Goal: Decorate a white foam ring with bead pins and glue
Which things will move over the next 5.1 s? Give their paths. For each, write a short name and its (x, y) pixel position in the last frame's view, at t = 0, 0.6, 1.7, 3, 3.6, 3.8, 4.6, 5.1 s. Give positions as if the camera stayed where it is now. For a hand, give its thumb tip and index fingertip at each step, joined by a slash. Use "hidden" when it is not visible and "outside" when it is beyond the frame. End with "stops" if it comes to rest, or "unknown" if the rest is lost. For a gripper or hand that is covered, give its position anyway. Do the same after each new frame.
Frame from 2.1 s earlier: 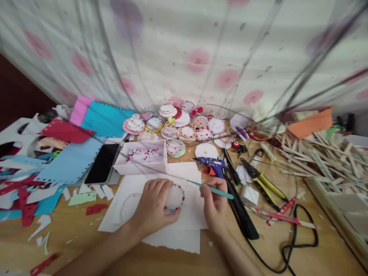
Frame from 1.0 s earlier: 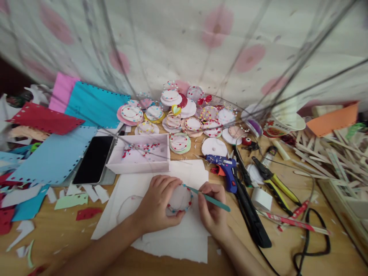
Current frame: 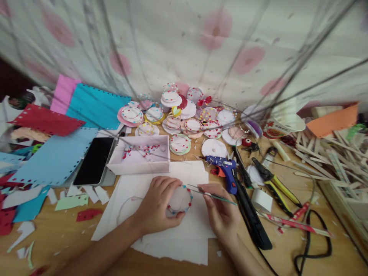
teal tweezers: (214, 196) (207, 195) (231, 185) (153, 147) (148, 149) (152, 143) (149, 151) (215, 165)
left hand: (180, 210)/(185, 185) (179, 210)/(184, 186) (185, 223)/(187, 184) (157, 192)/(155, 172) (158, 192)/(155, 172) (157, 193)/(155, 172) (157, 190)/(155, 169) (159, 193)/(159, 172)
right hand: (206, 197)/(204, 191) (200, 198)/(198, 191) (228, 185)/(228, 181) (150, 151)/(149, 151) (145, 154)/(143, 153) (147, 147)/(148, 147) (149, 154)/(146, 155) (198, 163)/(201, 162)

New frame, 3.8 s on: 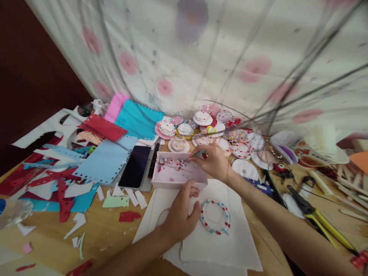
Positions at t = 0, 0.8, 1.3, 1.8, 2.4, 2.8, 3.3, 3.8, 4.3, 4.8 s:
teal tweezers: (195, 156) (188, 162) (268, 186) (266, 213) (264, 218) (259, 217) (258, 213) (269, 214) (254, 244) (203, 216)
small red bead: hidden hidden hidden (233, 198) (227, 201) (224, 200) (226, 201) (236, 196) (234, 201) (210, 187)
left hand: (196, 204)/(195, 183) (196, 202)/(195, 180) (199, 205)/(201, 184) (211, 208)/(221, 207) (220, 201)/(224, 203) (220, 199)/(222, 203) (221, 199)/(223, 204) (222, 207)/(230, 207) (253, 223)/(251, 242) (211, 199)/(205, 213)
right hand: (190, 159)/(191, 159) (187, 165)/(185, 165) (249, 181)/(250, 181) (257, 209)/(257, 207) (249, 213)/(254, 212) (247, 213)/(249, 211) (250, 211)/(252, 209) (260, 211)/(262, 210) (253, 241)/(248, 244) (257, 196)/(277, 196)

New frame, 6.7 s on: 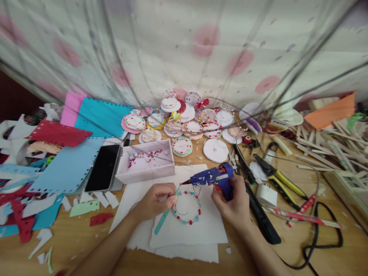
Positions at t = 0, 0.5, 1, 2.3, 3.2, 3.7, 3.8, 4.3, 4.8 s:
teal tweezers: (167, 210) (167, 210) (167, 208) (220, 187) (211, 190) (211, 191) (213, 189) (212, 194) (214, 195)
blue hot glue gun: (215, 177) (216, 177) (228, 163) stops
small red bead: (181, 184) (181, 184) (174, 176) (193, 186) (187, 195) stops
left hand: (175, 197)/(169, 209) (176, 197)/(170, 210) (174, 189)/(170, 204) (178, 193)/(177, 198) (180, 195)/(179, 200) stops
right hand: (215, 188)/(224, 185) (215, 186)/(225, 179) (224, 172)/(237, 167) (216, 184)/(217, 187) (207, 189)/(208, 192) (205, 190)/(206, 192) (208, 189)/(209, 190) (205, 196)/(205, 195) (207, 197)/(208, 197)

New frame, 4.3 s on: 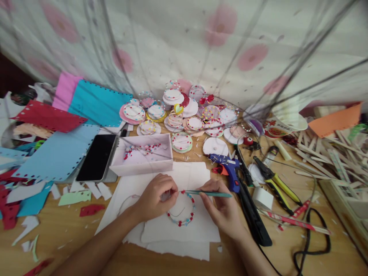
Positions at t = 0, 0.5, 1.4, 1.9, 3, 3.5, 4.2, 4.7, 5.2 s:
teal tweezers: (209, 193) (212, 195) (211, 193) (227, 187) (209, 218) (227, 188) (228, 184) (179, 163) (157, 157)
pale pink box of beads: (142, 153) (142, 153) (142, 153) (142, 153) (142, 153) (142, 153) (142, 153) (143, 166) (136, 168)
left hand: (175, 191)/(175, 197) (175, 192)/(175, 198) (175, 192)/(175, 197) (177, 190)/(179, 187) (164, 204)/(171, 207) unknown
right hand: (202, 195)/(202, 194) (204, 196)/(205, 196) (205, 193)/(206, 194) (219, 191)/(220, 187) (197, 220)/(202, 218) (225, 188)/(227, 188) (223, 182)/(227, 185) (171, 164)/(169, 164) (156, 158)/(152, 158)

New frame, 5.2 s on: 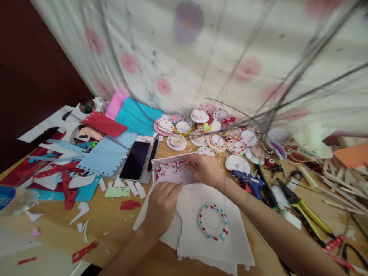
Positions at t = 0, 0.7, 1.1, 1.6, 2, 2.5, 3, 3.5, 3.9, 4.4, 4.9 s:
teal tweezers: (190, 164) (188, 163) (191, 161) (221, 169) (224, 169) (237, 184) (240, 195) (237, 195) (238, 195) (249, 194) (259, 199)
pale pink box of beads: (174, 171) (174, 170) (174, 170) (179, 165) (181, 165) (188, 164) (188, 164) (188, 164) (188, 164) (188, 164) (184, 164)
small light blue bead: hidden hidden hidden hidden hidden (207, 174) (207, 186) (206, 186) (208, 186) (217, 182) (228, 182)
left hand: (177, 189)/(184, 187) (177, 189)/(184, 185) (177, 189)/(183, 185) (178, 179)/(182, 178) (180, 179)/(183, 177) (205, 180)/(208, 179) (203, 190)/(206, 191) (202, 190)/(205, 192) (205, 191)/(210, 192) (194, 178)/(198, 180) (181, 165)/(185, 159)
right hand: (189, 165)/(185, 165) (187, 165)/(184, 163) (187, 162)/(186, 161) (215, 170)/(214, 170) (220, 168)/(220, 169) (233, 183)/(234, 186) (236, 195)/(236, 197) (236, 194)/(234, 195) (236, 193)/(234, 195) (247, 193)/(247, 195) (258, 198)/(256, 199)

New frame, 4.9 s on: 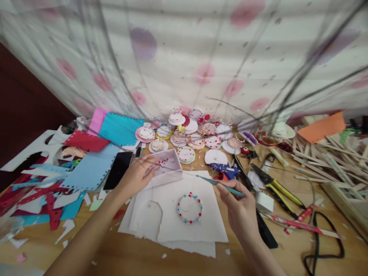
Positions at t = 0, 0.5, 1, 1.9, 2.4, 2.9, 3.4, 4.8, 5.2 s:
teal tweezers: (221, 186) (225, 190) (228, 188) (172, 191) (168, 194) stops
white foam ring with red and blue beads: (189, 208) (189, 208) (188, 195) stops
blue hot glue gun: (227, 170) (227, 170) (227, 170) (227, 170) (226, 170) (214, 179) stops
small light blue bead: (197, 176) (202, 176) (205, 175) (171, 165) (179, 176) (182, 179) stops
left hand: (157, 168)/(161, 162) (188, 235)/(183, 191) (181, 202)/(183, 185) (174, 177)/(175, 192) (177, 182)/(170, 199) (180, 185)/(170, 201) (181, 186)/(171, 202) stops
right hand: (219, 185)/(221, 187) (223, 188)/(224, 191) (225, 187)/(227, 190) (222, 186)/(228, 181) (221, 177)/(234, 177) (209, 189)/(219, 184) (211, 189)/(220, 185) stops

